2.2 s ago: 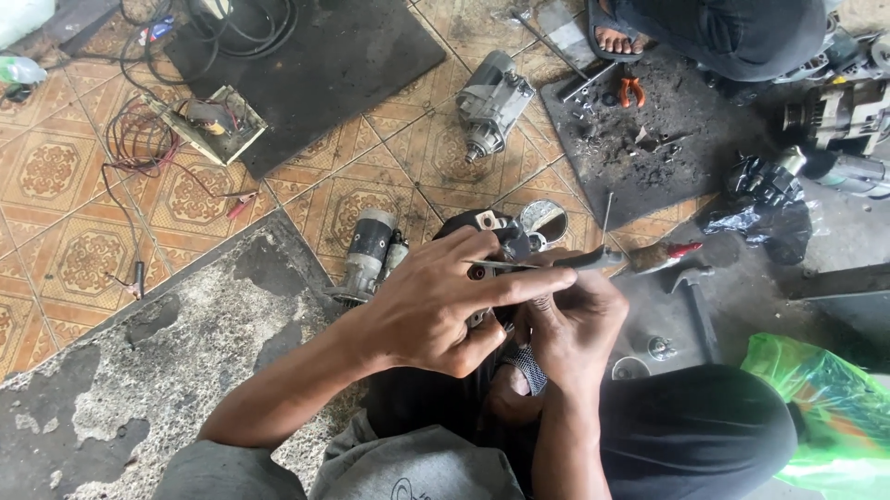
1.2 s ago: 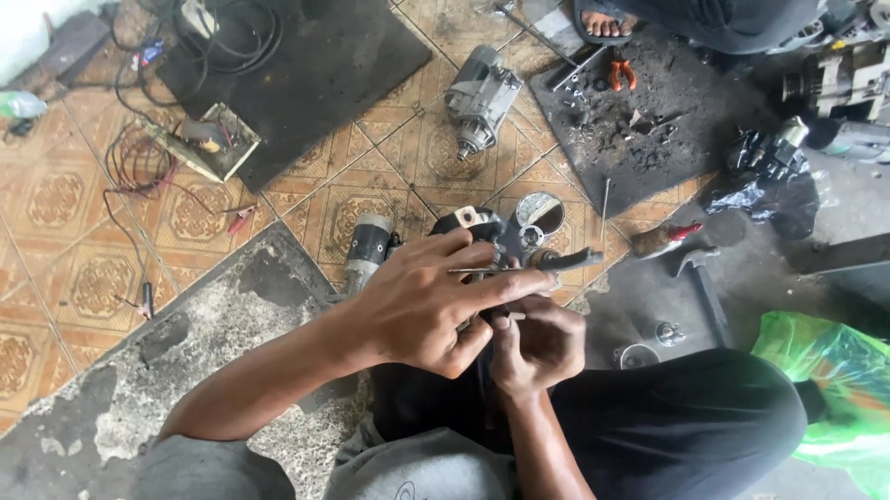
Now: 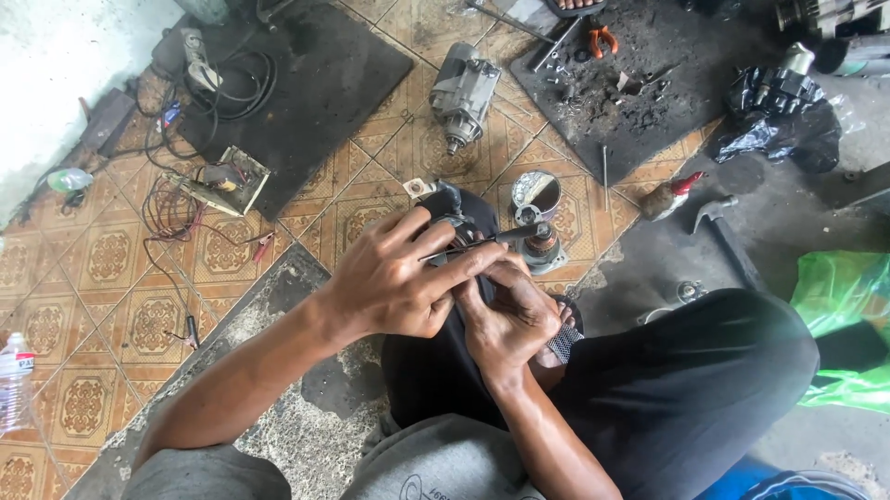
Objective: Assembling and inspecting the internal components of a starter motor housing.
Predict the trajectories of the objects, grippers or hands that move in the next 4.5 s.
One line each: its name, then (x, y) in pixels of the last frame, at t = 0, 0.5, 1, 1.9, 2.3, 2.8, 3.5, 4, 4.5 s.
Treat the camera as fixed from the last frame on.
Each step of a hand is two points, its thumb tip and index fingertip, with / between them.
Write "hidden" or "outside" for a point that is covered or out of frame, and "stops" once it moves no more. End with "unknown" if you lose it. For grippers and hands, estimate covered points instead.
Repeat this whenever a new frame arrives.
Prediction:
black cylindrical starter motor housing with perforated brush plate: (448, 233) (455, 230) (456, 228) (456, 233) (455, 233) (448, 248) (419, 246) (425, 247) (427, 247)
dark-handled metal scissors: (501, 237) (499, 231) (494, 218) (501, 224) (506, 223) (504, 243) (789, 281) (688, 208) (557, 239)
left hand: (460, 266)/(501, 242) (447, 266)/(500, 235) (450, 254)/(499, 221) (450, 254)/(501, 228) (460, 263)/(500, 232) (470, 267)/(507, 249) (423, 260)/(363, 215) (430, 267)/(434, 241) (414, 264)/(432, 251)
right hand: (458, 276)/(470, 266) (458, 271)/(471, 258) (457, 271)/(468, 253) (468, 282)/(468, 257) (468, 283)/(463, 261) (520, 269)/(533, 221) (858, 306)/(848, 285) (669, 207)/(672, 206) (559, 229)/(561, 227)

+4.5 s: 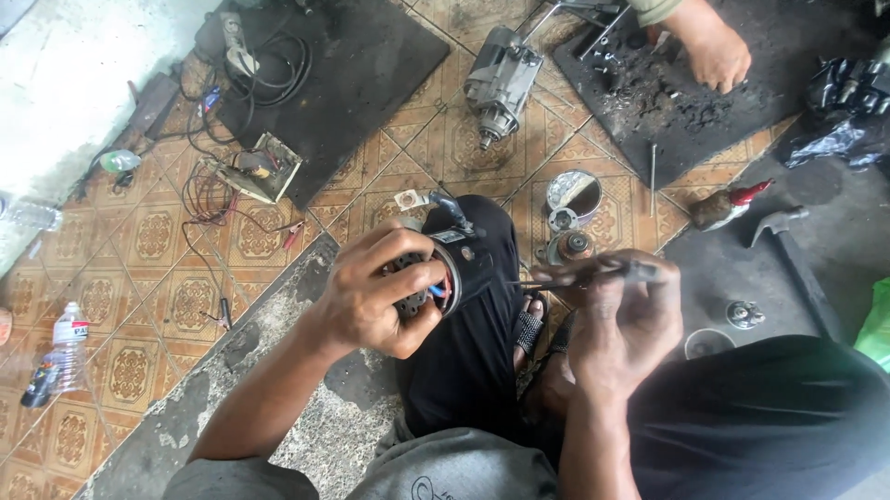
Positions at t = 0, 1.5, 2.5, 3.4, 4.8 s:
black cylindrical starter motor housing with perforated brush plate: (448, 272) (438, 282) (433, 290) (439, 298) (433, 305)
dark-handled metal scissors: (598, 279) (564, 268) (504, 300) (485, 299) (484, 293)
left hand: (433, 289)/(452, 277) (440, 318)/(389, 306) (445, 330)/(404, 328) (445, 344)/(431, 317) (453, 342)/(428, 299)
right hand: (600, 270)/(603, 264) (541, 269)/(563, 257) (477, 315)/(470, 296) (477, 311)/(456, 298) (458, 309)/(443, 308)

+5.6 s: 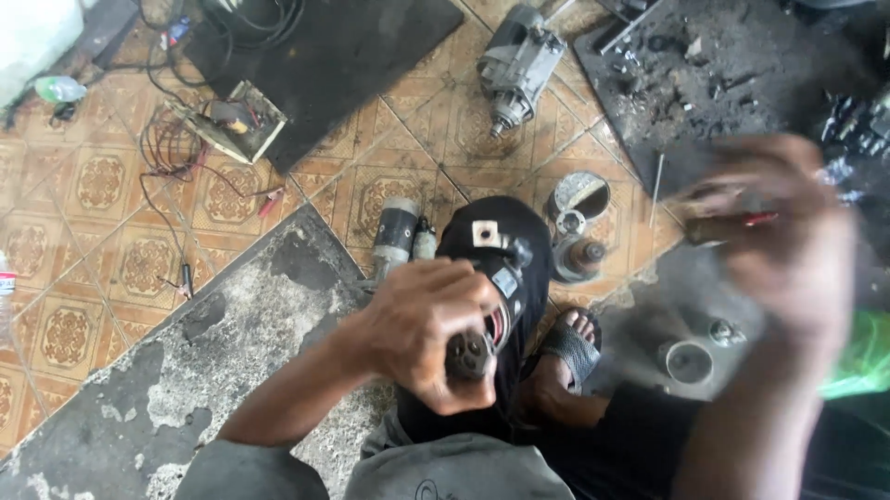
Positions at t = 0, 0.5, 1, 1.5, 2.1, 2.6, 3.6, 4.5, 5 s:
black cylindrical starter motor housing with perforated brush plate: (484, 312) (552, 351) (672, 285) (612, 278) (675, 283) (658, 290) (589, 253) (593, 255) (584, 254)
dark-handled metal scissors: (723, 201) (708, 242) (695, 275) (686, 301) stops
left hand: (500, 370)/(470, 338) (562, 382)/(614, 286) (652, 306)/(701, 223) (562, 302)/(590, 223) (583, 317)/(555, 243) (559, 292)/(573, 244) (563, 283)/(586, 231) (579, 292)/(597, 230) (588, 290)/(594, 231)
right hand: (704, 223)/(709, 176) (624, 374)/(629, 245) (576, 288)/(648, 236) (558, 283)/(615, 257) (748, 296)/(691, 256) (677, 283)/(690, 296) (544, 253)/(626, 232) (584, 284)/(611, 241) (631, 270)/(657, 237)

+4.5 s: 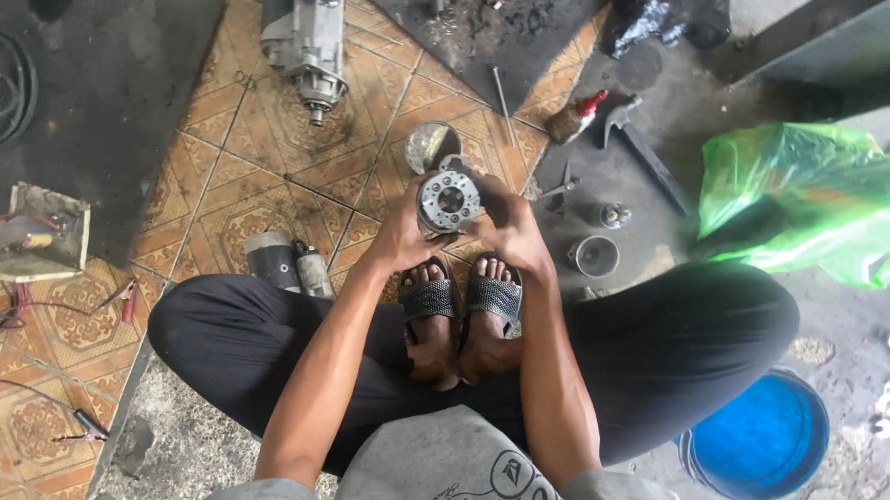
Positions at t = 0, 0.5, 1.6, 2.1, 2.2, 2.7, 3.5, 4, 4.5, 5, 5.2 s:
black cylindrical starter motor housing with perforated brush plate: (449, 201) (444, 203) (434, 195) (433, 207) (435, 208) (439, 208) (440, 204) (436, 210) stops
left hand: (458, 239)/(442, 175) (465, 233)/(441, 178) (474, 217)/(431, 172) (458, 237)/(425, 185) (460, 233)/(428, 179) (478, 234)/(407, 169) (453, 229)/(443, 203) (456, 229)/(444, 207) (460, 228)/(448, 204) (465, 223)/(426, 178) (461, 232)/(420, 180)
right hand: (452, 235)/(456, 181) (486, 199)/(491, 157) (469, 204)/(470, 196) (483, 215)/(485, 188) (491, 210)/(485, 178) (470, 193)/(466, 164) (445, 197)/(453, 176) (447, 207)/(445, 182) (447, 200)/(451, 177) stops

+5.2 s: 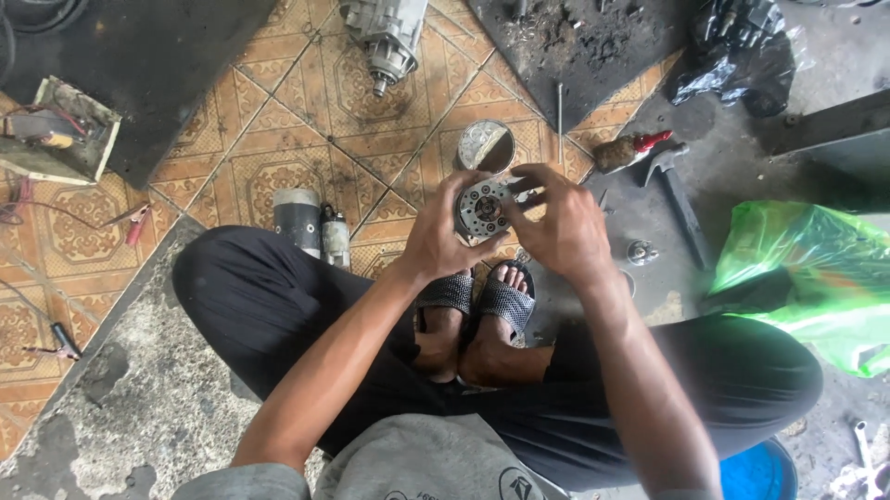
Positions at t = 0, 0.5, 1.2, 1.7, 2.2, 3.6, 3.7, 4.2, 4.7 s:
black cylindrical starter motor housing with perforated brush plate: (485, 210) (489, 207) (489, 202) (488, 197) (487, 201) (481, 198) (480, 198) (469, 198) (468, 193)
left hand: (507, 236)/(481, 174) (505, 230)/(491, 212) (489, 229)/(491, 209) (491, 227)/(497, 205) (492, 232)/(500, 216) (512, 230)/(476, 179) (505, 231)/(478, 175) (483, 242)/(461, 169) (467, 244)/(457, 166)
right hand: (506, 199)/(514, 173) (487, 211)/(507, 183) (501, 194)/(503, 179) (495, 198)/(500, 173) (499, 201)/(509, 177) (498, 198)/(504, 175) (496, 202)/(506, 181) (481, 207)/(492, 180) (477, 197)/(488, 169)

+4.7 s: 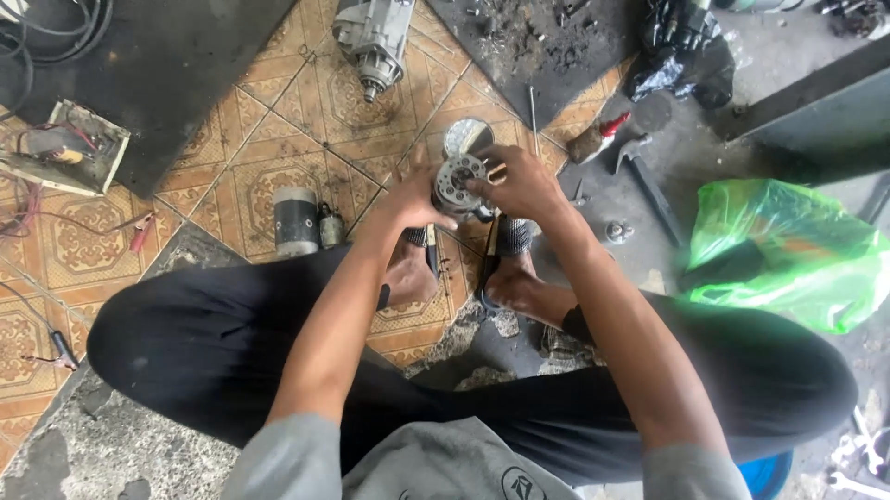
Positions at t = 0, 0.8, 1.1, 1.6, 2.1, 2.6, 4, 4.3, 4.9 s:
left hand: (463, 233)/(449, 163) (487, 190)/(464, 147) (479, 195)/(464, 154) (463, 192)/(465, 146) (470, 195)/(471, 152) (478, 196)/(468, 154) (475, 203)/(467, 159) (478, 203)/(470, 161) (486, 203)/(474, 161)
right hand: (471, 185)/(480, 161) (464, 172)/(456, 152) (453, 192)/(455, 185) (456, 194)/(458, 185) (464, 204)/(467, 192) (456, 203)/(464, 186) (472, 187)/(482, 171) (470, 186)/(484, 172) (480, 186)/(487, 172)

